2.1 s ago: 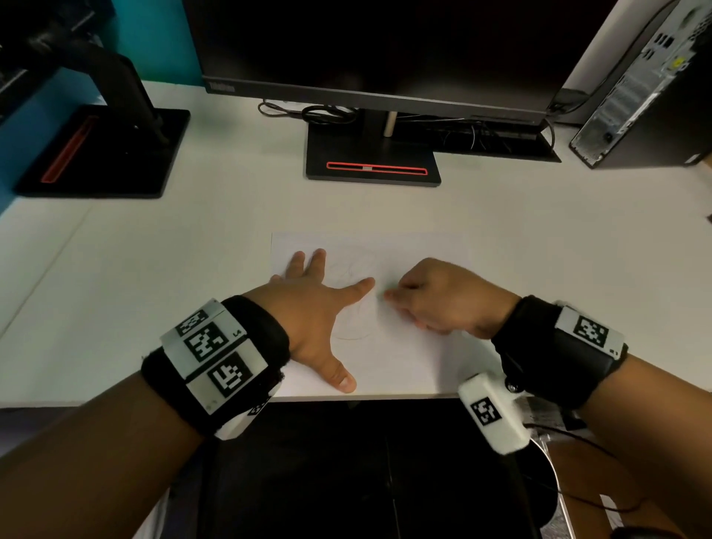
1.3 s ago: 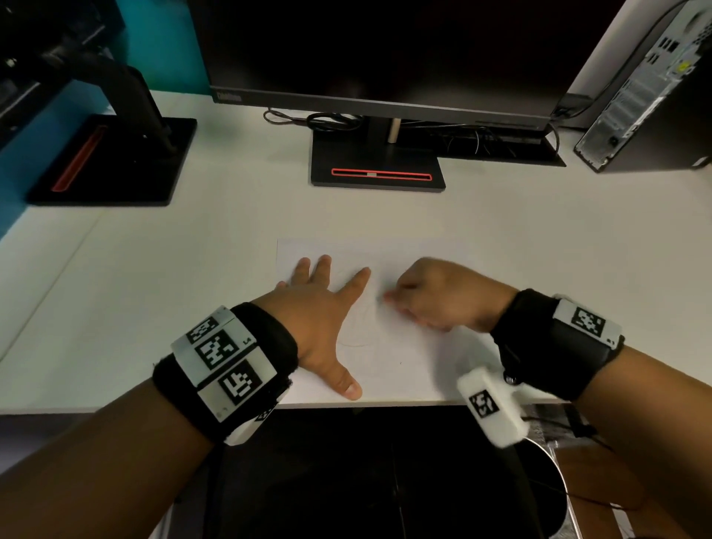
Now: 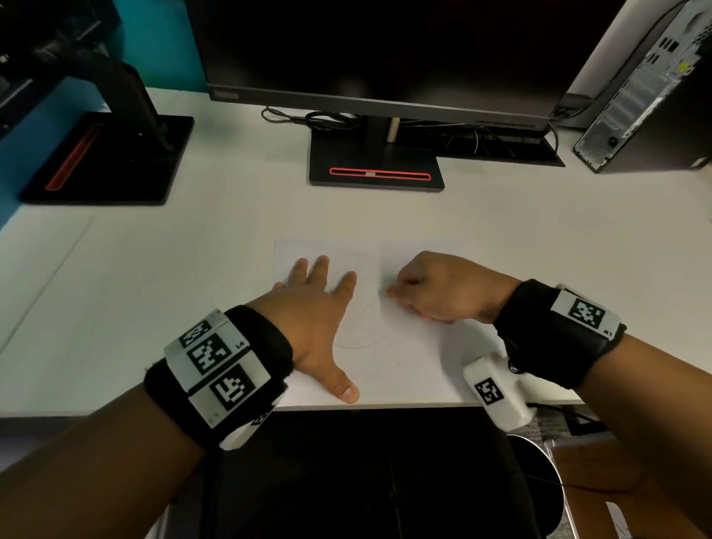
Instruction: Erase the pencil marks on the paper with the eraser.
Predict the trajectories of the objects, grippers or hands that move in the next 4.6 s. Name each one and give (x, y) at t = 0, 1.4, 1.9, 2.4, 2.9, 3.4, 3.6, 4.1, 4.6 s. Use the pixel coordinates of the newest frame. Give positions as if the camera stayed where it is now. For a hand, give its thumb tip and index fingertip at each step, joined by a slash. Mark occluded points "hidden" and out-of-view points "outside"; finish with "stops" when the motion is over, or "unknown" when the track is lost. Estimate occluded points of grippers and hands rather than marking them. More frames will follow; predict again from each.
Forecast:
small white eraser: (385, 292) (382, 288) (371, 298) hidden hidden hidden hidden (364, 277) (359, 268)
right hand: (390, 289)/(420, 312) (387, 286)/(411, 306) (376, 292)/(402, 310) (380, 275)/(404, 296) (382, 265)/(404, 287) (381, 257)/(401, 283) (377, 264)/(399, 285) (368, 271)/(392, 290) (366, 261)/(391, 281)

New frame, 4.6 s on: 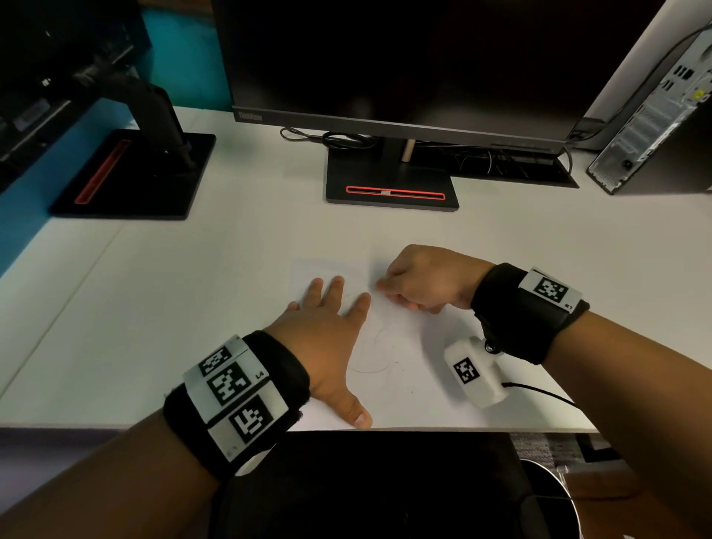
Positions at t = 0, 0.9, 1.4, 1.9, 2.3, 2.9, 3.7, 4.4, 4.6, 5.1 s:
small white eraser: (375, 287) hidden hidden hidden hidden hidden (361, 286) (367, 301) (371, 288) (377, 292)
left hand: (361, 425)/(365, 293) (362, 425)/(365, 293) (362, 425)/(366, 291) (373, 385)/(357, 279) (357, 364)/(345, 270) (355, 369)/(345, 270) (354, 376)/(345, 270) stops
right hand: (381, 280)/(406, 301) (381, 267)/(401, 289) (383, 271)/(405, 293) (384, 271)/(402, 294) (372, 278)/(390, 301) (369, 271)/(391, 296) (360, 278)/(388, 301) (369, 292)/(399, 310) (371, 285)/(402, 304) (377, 290)/(410, 305)

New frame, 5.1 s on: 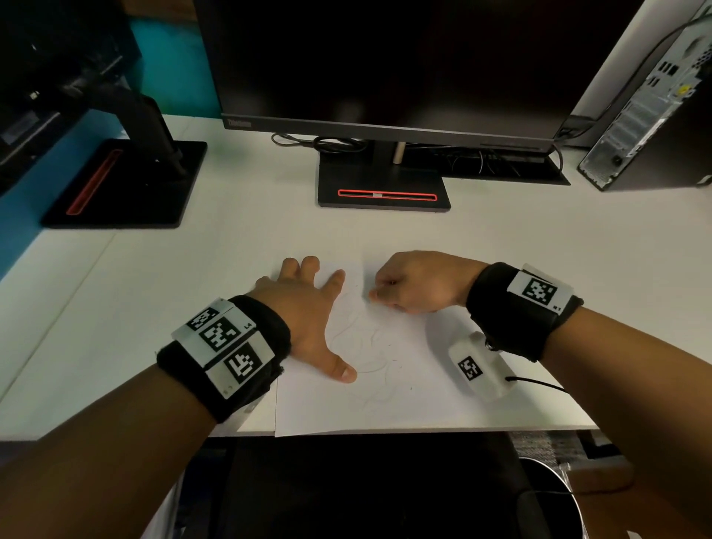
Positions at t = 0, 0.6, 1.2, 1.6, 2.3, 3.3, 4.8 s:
small white eraser: (369, 295) (374, 314) (380, 319) (376, 312) (373, 333) (367, 321) (384, 358)
left hand: (349, 379)/(337, 272) (352, 380)/(357, 285) (352, 380)/(358, 284) (351, 381)/(358, 284) (350, 381)/(359, 284) (353, 395)/(359, 285) (353, 406)/(358, 284)
right hand: (369, 292)/(402, 307) (375, 308)/(408, 320) (381, 315)/(415, 327) (376, 309)/(411, 323) (371, 327)/(407, 337) (366, 320)/(400, 332) (379, 355)/(419, 362)

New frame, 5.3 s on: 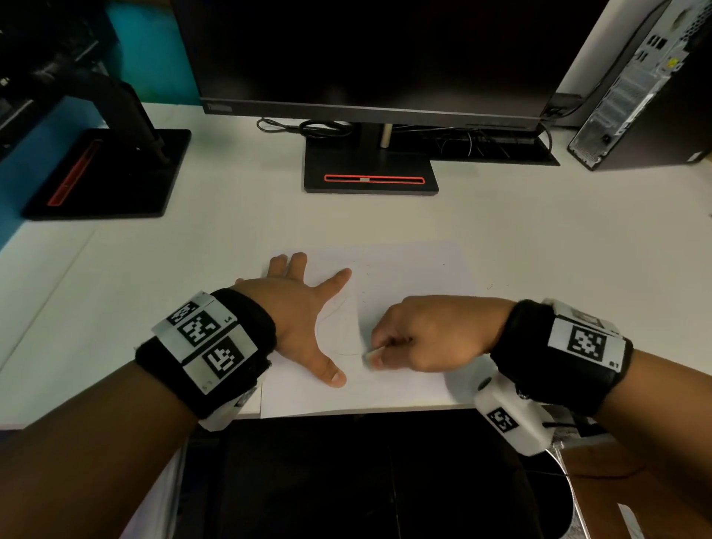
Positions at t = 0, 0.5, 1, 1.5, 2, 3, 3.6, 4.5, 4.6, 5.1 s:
small white eraser: (372, 355) (374, 351) (381, 346) (387, 347) (398, 332) (381, 340) (373, 343) (362, 347) (349, 374) hidden
left hand: (340, 389)/(345, 268) (340, 387)/(343, 267) (341, 388)/(344, 267) (341, 387)/(344, 267) (350, 373)/(361, 271) (337, 401)/(362, 280) stops
right hand: (368, 352)/(408, 357) (368, 353)/(408, 357) (375, 351)/(414, 357) (382, 352)/(425, 355) (396, 334)/(436, 345) (378, 339)/(415, 363) (370, 343)/(406, 367) (359, 346)/(395, 370) (347, 368)/(385, 390) (354, 340)/(388, 363)

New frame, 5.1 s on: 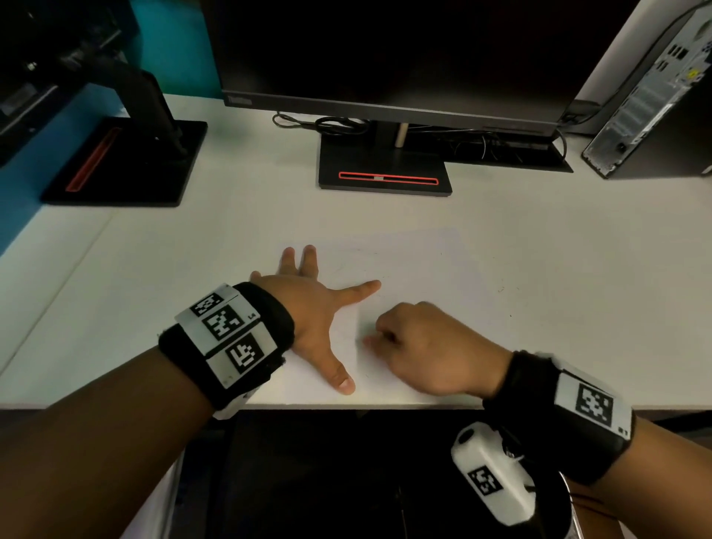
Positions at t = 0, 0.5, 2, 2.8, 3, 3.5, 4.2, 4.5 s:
right hand: (366, 337)/(400, 361) (376, 313)/(408, 339) (353, 335)/(390, 359) (347, 339)/(382, 364) (357, 319)/(388, 345) (361, 328)/(398, 351) (341, 339)/(370, 365) (339, 340)/(362, 368)

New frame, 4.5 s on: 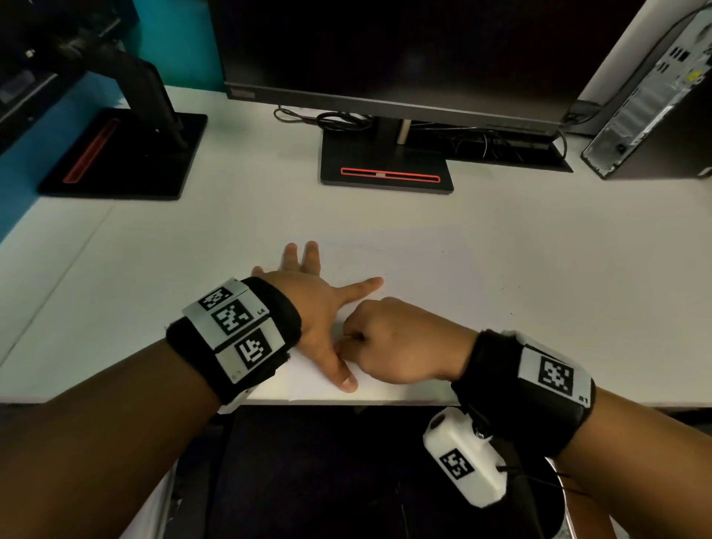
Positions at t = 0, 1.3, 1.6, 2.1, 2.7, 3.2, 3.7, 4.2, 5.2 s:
left hand: (351, 391)/(376, 274) (353, 391)/(377, 273) (351, 392)/(373, 274) (342, 378)/(343, 257) (338, 377)/(322, 258) stops
right hand: (343, 336)/(366, 364) (368, 300)/(403, 326) (370, 294)/(396, 319) (373, 291)/(409, 314) (367, 296)/(406, 314) (349, 322)/(387, 339) (342, 312)/(380, 328) (340, 295)/(378, 313) (322, 306)/(359, 323)

